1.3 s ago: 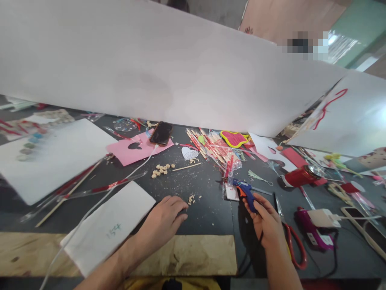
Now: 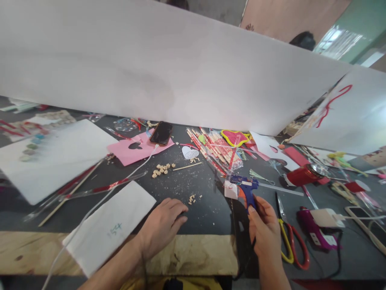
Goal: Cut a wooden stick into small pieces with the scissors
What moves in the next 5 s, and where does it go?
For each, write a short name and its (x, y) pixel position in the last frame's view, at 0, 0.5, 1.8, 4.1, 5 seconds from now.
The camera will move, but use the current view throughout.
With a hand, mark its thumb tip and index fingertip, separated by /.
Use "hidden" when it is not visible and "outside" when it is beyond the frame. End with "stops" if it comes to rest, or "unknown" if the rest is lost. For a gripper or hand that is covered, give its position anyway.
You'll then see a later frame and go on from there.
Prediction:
blue hot glue gun: (246, 187) (228, 189) (222, 192) hidden (211, 190)
clear and red plastic wrapper: (232, 161) (209, 160) (204, 157) (86, 158) (86, 158)
clear and red plastic wrapper: hidden hidden hidden (191, 183) (196, 195)
left hand: (184, 214)/(189, 212) (207, 200)/(212, 184) (209, 191)/(214, 179) (185, 189)/(190, 179) (195, 194)/(195, 174)
right hand: (251, 206)/(257, 198) (234, 210)/(238, 199) (227, 216)/(225, 201) unknown

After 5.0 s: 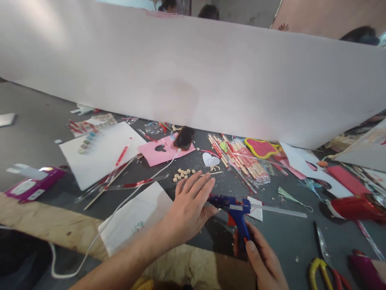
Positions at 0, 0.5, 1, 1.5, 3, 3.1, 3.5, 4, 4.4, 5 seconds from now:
blue hot glue gun: (235, 209) (277, 211) (273, 214) stops
red and yellow handled scissors: (326, 264) (326, 264) (326, 264) (326, 264) hidden (259, 263) (211, 255) (207, 251) stops
thin wooden stick: (212, 173) (212, 173) (212, 173) (216, 176) (174, 220) (174, 217) (185, 204) (198, 204) (201, 210) (204, 218)
clear and red plastic wrapper: (214, 209) (206, 196) stops
left hand: (216, 210)/(217, 187) (196, 199)/(201, 186) (212, 216)/(215, 213) (213, 177)/(212, 175) (186, 214)/(190, 221) (186, 213)/(191, 217) (195, 203)/(198, 206) (206, 209)/(206, 213) (205, 214)/(207, 219) (208, 222)/(208, 229)
right hand: (247, 239)/(242, 221) (287, 233)/(283, 222) (285, 237)/(283, 231) (289, 253)/(284, 241) unknown

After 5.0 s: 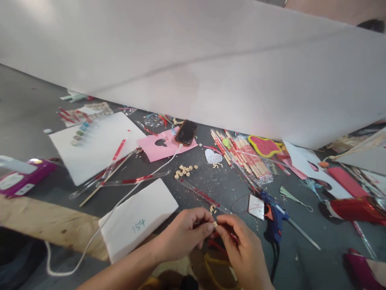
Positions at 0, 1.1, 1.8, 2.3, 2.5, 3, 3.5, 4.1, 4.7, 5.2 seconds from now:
red and yellow handled scissors: (214, 256) (214, 256) (214, 256) (214, 256) (214, 256) (214, 256) (212, 248) (217, 245) (236, 250) (237, 249)
thin wooden stick: (213, 225) (214, 222) (211, 220) (210, 220) (209, 219) (196, 211) (190, 203) (193, 205) (198, 204) (200, 204)
left hand: (214, 224)/(214, 231) (209, 222)/(211, 231) (208, 221)/(207, 224) (207, 219)/(206, 222) (207, 219)/(205, 223) (195, 210)/(193, 215) (191, 203)/(188, 210) (196, 204)/(192, 213) (202, 202)/(198, 212) (202, 203)/(198, 213)
right hand: (220, 227)/(216, 222) (217, 225)/(213, 227) (218, 220)/(217, 227) (218, 219)/(216, 226) (216, 219)/(215, 224) (216, 215)/(213, 213) (218, 255)/(213, 241) (223, 257)/(217, 235) (238, 248)/(242, 219) (220, 267)/(234, 220)

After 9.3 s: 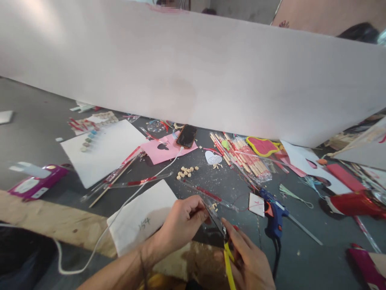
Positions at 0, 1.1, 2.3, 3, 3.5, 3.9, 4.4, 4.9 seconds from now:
thin wooden stick: (206, 208) (208, 212) (208, 207) (208, 214) (209, 218) (209, 212) stops
left hand: (207, 211)/(208, 219) (210, 214)/(208, 221) (210, 208)/(210, 215) (208, 218)/(212, 224) (211, 227)/(210, 226) (211, 215)/(211, 219) stops
right hand: (221, 250)/(222, 220) (222, 250)/(220, 220) (221, 242)/(221, 216) (218, 245)/(222, 213) (219, 245)/(219, 217) (221, 242)/(221, 215) stops

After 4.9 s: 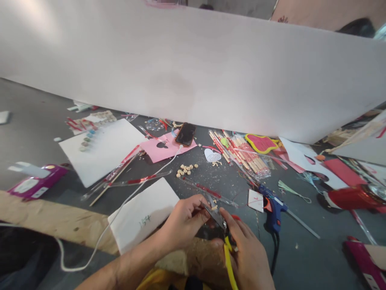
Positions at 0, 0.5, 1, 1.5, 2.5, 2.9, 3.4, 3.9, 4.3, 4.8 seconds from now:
red and yellow handled scissors: (229, 238) (229, 242) (229, 238) (230, 246) (230, 239) stops
left hand: (212, 210)/(212, 217) (212, 222)/(211, 218) (207, 210)/(210, 218) (213, 217)/(209, 219) (214, 212)/(210, 218) (210, 211)/(210, 218) (213, 211)/(209, 217) (207, 209)/(210, 215) (215, 209)/(209, 213) (214, 209)/(211, 213)
right hand: (221, 237)/(221, 209) (221, 241)/(220, 215) (221, 235)/(221, 213) (220, 242)/(219, 219) (220, 237)/(219, 216) (221, 235)/(219, 215) (220, 237)/(218, 217) (221, 235)/(219, 216) (219, 241)/(222, 214) (215, 247)/(226, 209)

